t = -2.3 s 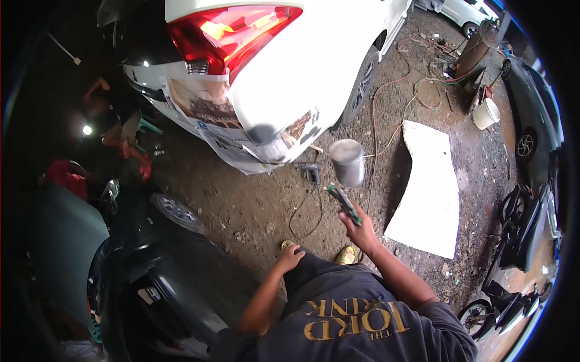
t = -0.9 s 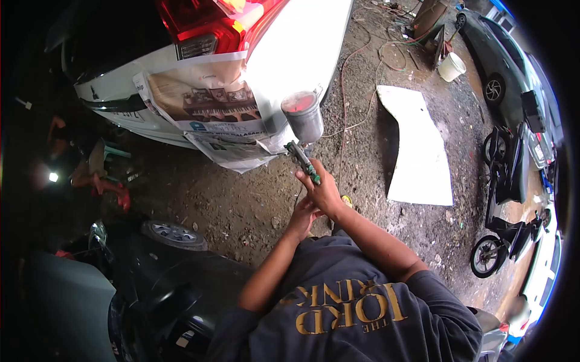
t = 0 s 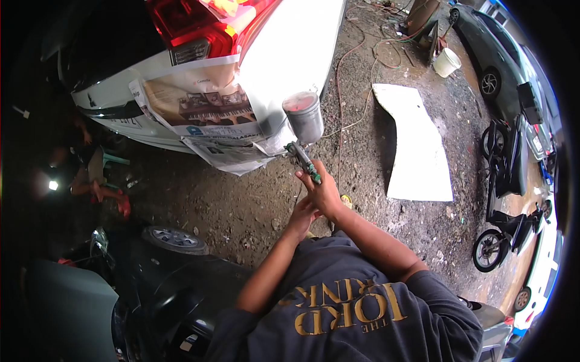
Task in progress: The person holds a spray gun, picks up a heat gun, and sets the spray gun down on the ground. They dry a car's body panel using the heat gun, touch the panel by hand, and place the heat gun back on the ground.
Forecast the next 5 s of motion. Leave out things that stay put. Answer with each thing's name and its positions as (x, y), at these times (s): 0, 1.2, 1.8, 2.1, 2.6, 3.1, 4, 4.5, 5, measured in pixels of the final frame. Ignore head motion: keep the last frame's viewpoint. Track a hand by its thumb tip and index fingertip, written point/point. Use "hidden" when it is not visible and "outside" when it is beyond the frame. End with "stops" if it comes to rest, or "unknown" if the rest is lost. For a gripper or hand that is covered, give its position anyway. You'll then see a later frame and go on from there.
spray gun with metal cup: (302, 142) (297, 143) (311, 136) (300, 138) (310, 130) (294, 137) (320, 126) (320, 131) (378, 143)
left hand: (318, 201)/(320, 192) (320, 204)/(322, 195) (323, 206)/(325, 203) (319, 217)/(322, 213) (318, 218)/(320, 210) (318, 217)/(321, 212) (319, 218)/(321, 211) (320, 218)/(322, 212) (320, 231)/(316, 226)
right hand: (297, 174)/(307, 164) (295, 179)/(304, 165) (305, 168)/(315, 162) (298, 174)/(306, 163) (304, 167)/(315, 159) (295, 175)/(304, 163) (311, 153)/(316, 154) (312, 158)/(320, 160) (385, 173)/(385, 147)

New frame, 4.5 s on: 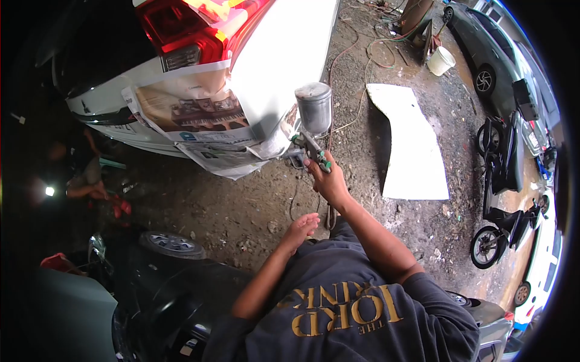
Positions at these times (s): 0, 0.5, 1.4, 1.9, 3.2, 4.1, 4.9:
spray gun with metal cup: (313, 135) (372, 145) (394, 180) (398, 172) (395, 156) (305, 165) (305, 163)
dark gray heat gun: (296, 157) (296, 157) (296, 157) (291, 153) (319, 206) (279, 227) (283, 226)
left hand: (315, 221)/(317, 215) (316, 233)/(312, 228) (321, 173)/(309, 172) (303, 159)/(292, 159) (341, 221)/(325, 218) (296, 241)/(286, 236) (298, 242)/(289, 235)
right hand: (305, 162)/(314, 164) (379, 176)/(379, 150) (388, 187)/(389, 183) (388, 181)/(392, 176) (396, 184)/(395, 167) (301, 192)/(306, 188) (300, 190)/(307, 186)

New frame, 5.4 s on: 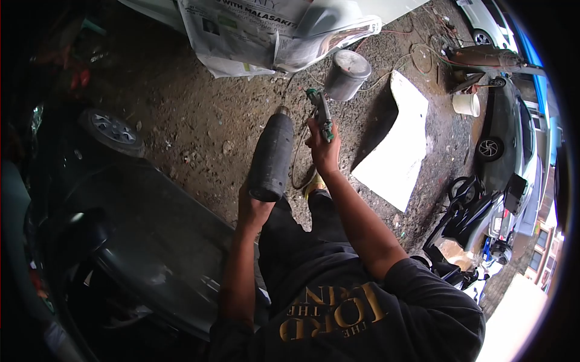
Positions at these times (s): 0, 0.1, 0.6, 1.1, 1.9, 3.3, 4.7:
spray gun with metal cup: (332, 93) (334, 94) (410, 127) (466, 179) (473, 170) (481, 176) (499, 124)
dark gray heat gun: (272, 156) (274, 155) (317, 147) (394, 167) (428, 143) (443, 139) (427, 94)
left hand: (280, 186)/(273, 174) (281, 186)/(273, 173) (317, 186)/(304, 164) (380, 205)/(365, 178) (413, 172)/(407, 160) (429, 159)/(420, 149) (410, 122)/(398, 112)
right hand: (309, 122)/(316, 123) (311, 123)/(317, 123) (383, 154)/(391, 139) (445, 199)/(454, 185) (459, 191)/(463, 177) (469, 191)/(472, 180) (489, 132)/(492, 126)

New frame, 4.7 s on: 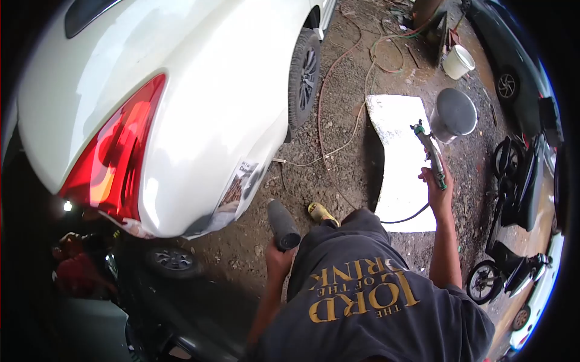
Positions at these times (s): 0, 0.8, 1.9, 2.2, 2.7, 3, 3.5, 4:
spray gun with metal cup: (440, 138) (447, 105) (401, 156) (402, 157) (415, 141) (466, 91) (511, 85) hidden
dark gray heat gun: (283, 224) (306, 188) (303, 157) (308, 158) (312, 154) (322, 139) (344, 104) (346, 87)
left hand: (295, 246)/(286, 239) (313, 197)/(300, 199) (313, 161)/(304, 161) (318, 162)/(311, 163) (321, 160)/(313, 159) (331, 145)/(320, 144) (352, 113)/(337, 106) (357, 94)/(344, 90)
right hand: (424, 171)/(431, 151) (434, 126)/(441, 110) (389, 165)/(392, 167) (390, 164)/(398, 168) (404, 149)/(407, 150) (461, 101)/(464, 100) unknown

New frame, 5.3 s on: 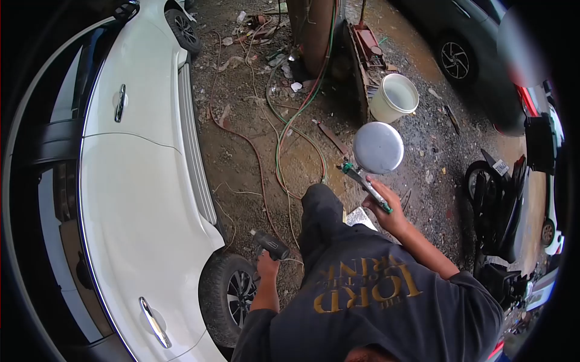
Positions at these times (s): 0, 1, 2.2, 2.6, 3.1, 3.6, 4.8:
spray gun with metal cup: (372, 169) outside outside outside outside outside outside
dark gray heat gun: (269, 243) (217, 112) outside outside outside outside outside
left hand: (278, 261)/(266, 251) (224, 113)/(215, 119) outside/(195, 0) outside outside outside outside
right hand: (363, 206)/(366, 182) (242, 1)/outside outside outside outside outside outside

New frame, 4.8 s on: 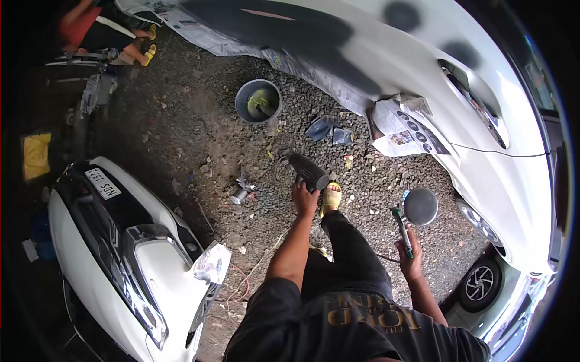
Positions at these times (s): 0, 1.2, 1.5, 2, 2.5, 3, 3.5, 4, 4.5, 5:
spray gun with metal cup: (411, 219) (345, 175) (288, 172) (270, 197) (274, 222) (181, 167) (161, 182) (148, 165) (154, 177) (154, 175)
dark gray heat gun: (307, 171) (166, 105) (196, 91) (216, 70) (235, 71) (189, 65) (198, 65) (180, 61) (197, 65) (191, 64)
left hand: (317, 187)/(305, 181) (178, 142)/(176, 134) (187, 125)/(189, 119) (206, 103)/(208, 93) (221, 105)/(225, 79) (175, 95)/(180, 72) (183, 93)/(191, 69) (168, 85)/(174, 67) (181, 91)/(190, 69) (176, 88)/(184, 69)
right hand: (397, 245)/(406, 226) (326, 215)/(344, 189) (262, 213)/(283, 191) (240, 229)/(263, 216) (235, 239)/(261, 237) (159, 181)/(172, 180) (143, 187)/(152, 190) (133, 177)/(141, 177) (138, 184)/(146, 187) (138, 183)/(147, 185)

